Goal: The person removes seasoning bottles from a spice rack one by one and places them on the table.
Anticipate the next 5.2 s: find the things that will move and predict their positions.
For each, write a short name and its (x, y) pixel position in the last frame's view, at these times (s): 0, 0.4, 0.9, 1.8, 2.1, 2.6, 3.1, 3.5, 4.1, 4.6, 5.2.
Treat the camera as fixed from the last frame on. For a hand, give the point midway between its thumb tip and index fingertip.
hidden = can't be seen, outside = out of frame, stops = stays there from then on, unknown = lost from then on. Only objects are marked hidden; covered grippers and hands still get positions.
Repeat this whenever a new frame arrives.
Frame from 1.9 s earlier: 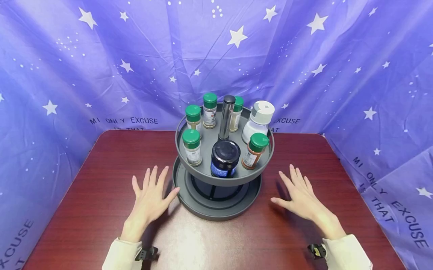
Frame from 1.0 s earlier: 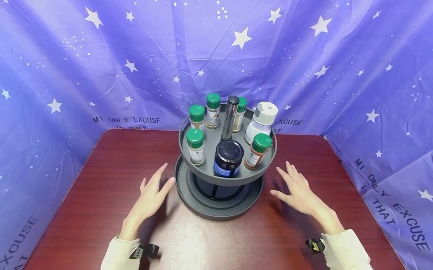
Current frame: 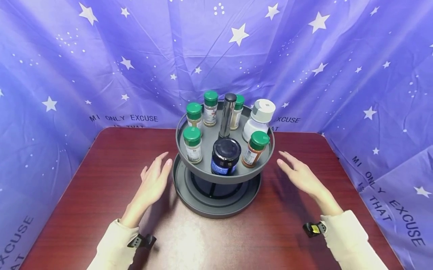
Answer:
left hand: (173, 156) (172, 147) (173, 138) (180, 123) (183, 119) (188, 117) (191, 113) unknown

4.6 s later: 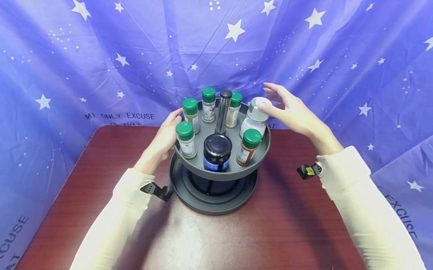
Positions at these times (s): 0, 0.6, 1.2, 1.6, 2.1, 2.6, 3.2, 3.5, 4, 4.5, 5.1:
small green-capped bottle of pale seasoning: (233, 110) (233, 110) (233, 110) (233, 112) (234, 111) (242, 99) (255, 89) (268, 87) (282, 100) (293, 108) (296, 120)
right hand: (268, 93) (241, 92) (230, 104) (234, 112) (236, 105) (244, 90) (259, 79) (271, 79) (287, 91) (299, 102) (304, 114)

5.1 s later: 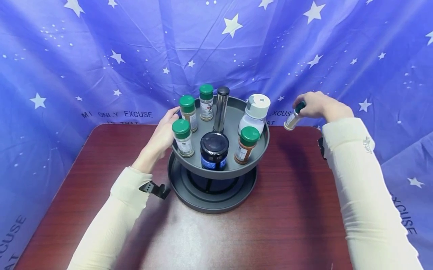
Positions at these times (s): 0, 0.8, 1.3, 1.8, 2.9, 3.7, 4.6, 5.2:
small green-capped bottle of pale seasoning: (295, 117) (287, 131) (285, 136) (282, 140) stops
right hand: (303, 111) (296, 126) (294, 132) (292, 135) (289, 134) (291, 131) (298, 118) (302, 110)

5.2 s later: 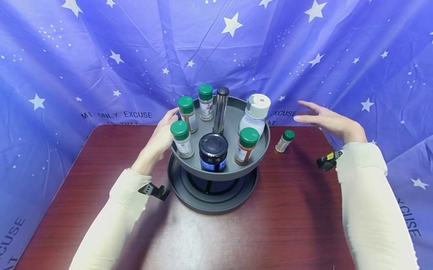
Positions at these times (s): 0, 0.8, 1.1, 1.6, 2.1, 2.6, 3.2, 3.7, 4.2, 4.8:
white salt bottle with pale lid: (255, 116) (255, 116) (255, 116) (255, 116) (255, 116) (255, 116) (253, 119) (257, 116) (264, 106) (272, 99)
right hand: (303, 110) (300, 100) (291, 99) (270, 105) (254, 111) (249, 109) (252, 112) (256, 110) (266, 100) (276, 90)

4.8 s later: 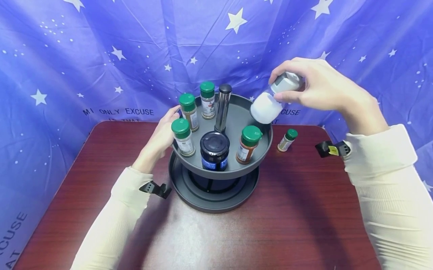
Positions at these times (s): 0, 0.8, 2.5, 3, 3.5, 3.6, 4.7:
white salt bottle with pale lid: (276, 97) (298, 93) (318, 115) (318, 121) (311, 131) (310, 133) (300, 142)
right hand: (281, 89) (303, 85) (324, 108) (327, 113) (320, 121) (319, 123) (307, 133)

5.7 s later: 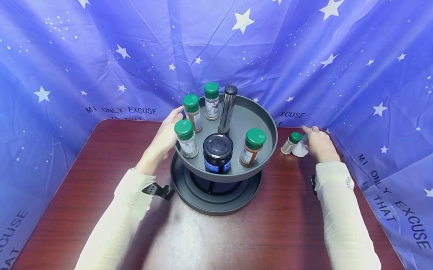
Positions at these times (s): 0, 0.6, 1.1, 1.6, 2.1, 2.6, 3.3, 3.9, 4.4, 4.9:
right hand: (311, 134) (311, 137) (310, 137) (307, 132) (308, 130) (312, 126) (314, 110) (302, 108) (289, 107) (267, 122)

